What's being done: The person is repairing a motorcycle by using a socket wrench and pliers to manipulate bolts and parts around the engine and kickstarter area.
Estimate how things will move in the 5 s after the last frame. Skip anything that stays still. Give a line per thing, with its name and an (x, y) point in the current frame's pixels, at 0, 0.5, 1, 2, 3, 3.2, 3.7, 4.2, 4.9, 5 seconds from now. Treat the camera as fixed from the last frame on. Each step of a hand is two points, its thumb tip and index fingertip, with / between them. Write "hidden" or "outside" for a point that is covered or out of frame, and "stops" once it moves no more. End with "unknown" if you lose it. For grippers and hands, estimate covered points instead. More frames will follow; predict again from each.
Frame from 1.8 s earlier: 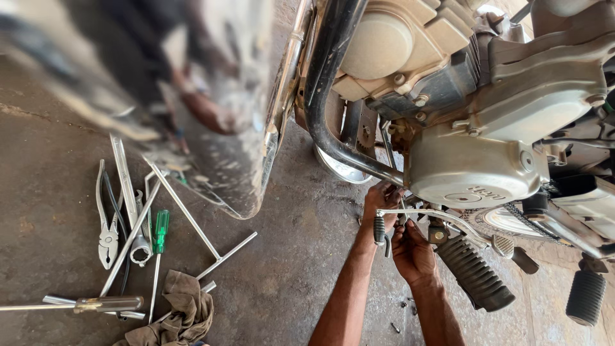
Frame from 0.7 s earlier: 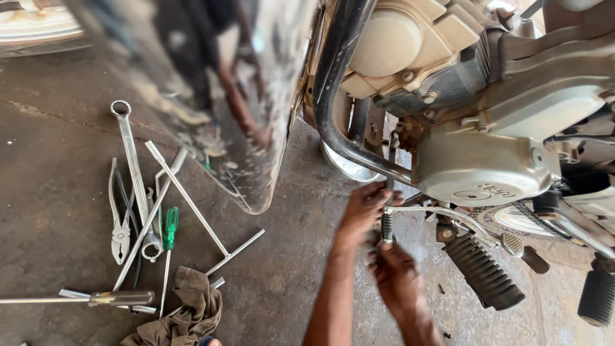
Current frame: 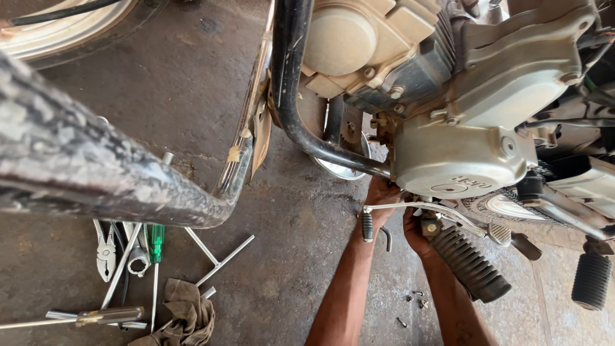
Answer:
long silver ring spanner: (382, 173) (354, 177) (387, 172) (382, 183) (357, 173) (359, 181) (387, 170) (399, 179) (384, 179) (382, 179)
left hand: (404, 185)/(401, 172) (344, 186)/(358, 184) (391, 180)/(394, 178) (382, 181)/(387, 178) (337, 188)/(356, 179) (355, 183)/(365, 181) (390, 185)/(396, 182) (397, 182)/(403, 184) (415, 187)/(415, 179) (400, 185)/(405, 177)
right hand: (432, 205)/(423, 197) (338, 224)/(326, 226) (405, 221)/(399, 218) (389, 233)/(381, 226) (358, 221)/(349, 219) (349, 234)/(338, 234) (407, 222)/(403, 217) (416, 211)/(417, 202) (441, 201)/(434, 196) (423, 207)/(413, 203)

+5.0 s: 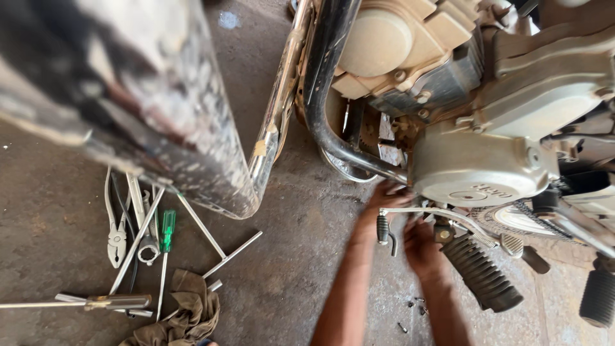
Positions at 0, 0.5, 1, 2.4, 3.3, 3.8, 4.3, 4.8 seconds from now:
long silver ring spanner: (396, 184) (385, 184) hidden hidden (400, 173) (391, 181) (380, 191) (406, 171)
left hand: (414, 191)/(420, 183) (393, 193)/(398, 191) (412, 194)/(415, 194) (422, 190)/(420, 188) (408, 190)/(402, 178) (421, 187)/(421, 179) (385, 200)/(391, 197) (412, 187)/(415, 190)
right hand: (435, 215)/(425, 210) (395, 241)/(384, 238) (435, 215)/(429, 210) (448, 206)/(439, 200) (415, 227)/(408, 222) (447, 211)/(436, 205) (377, 247)/(365, 244) (426, 221)/(421, 218)

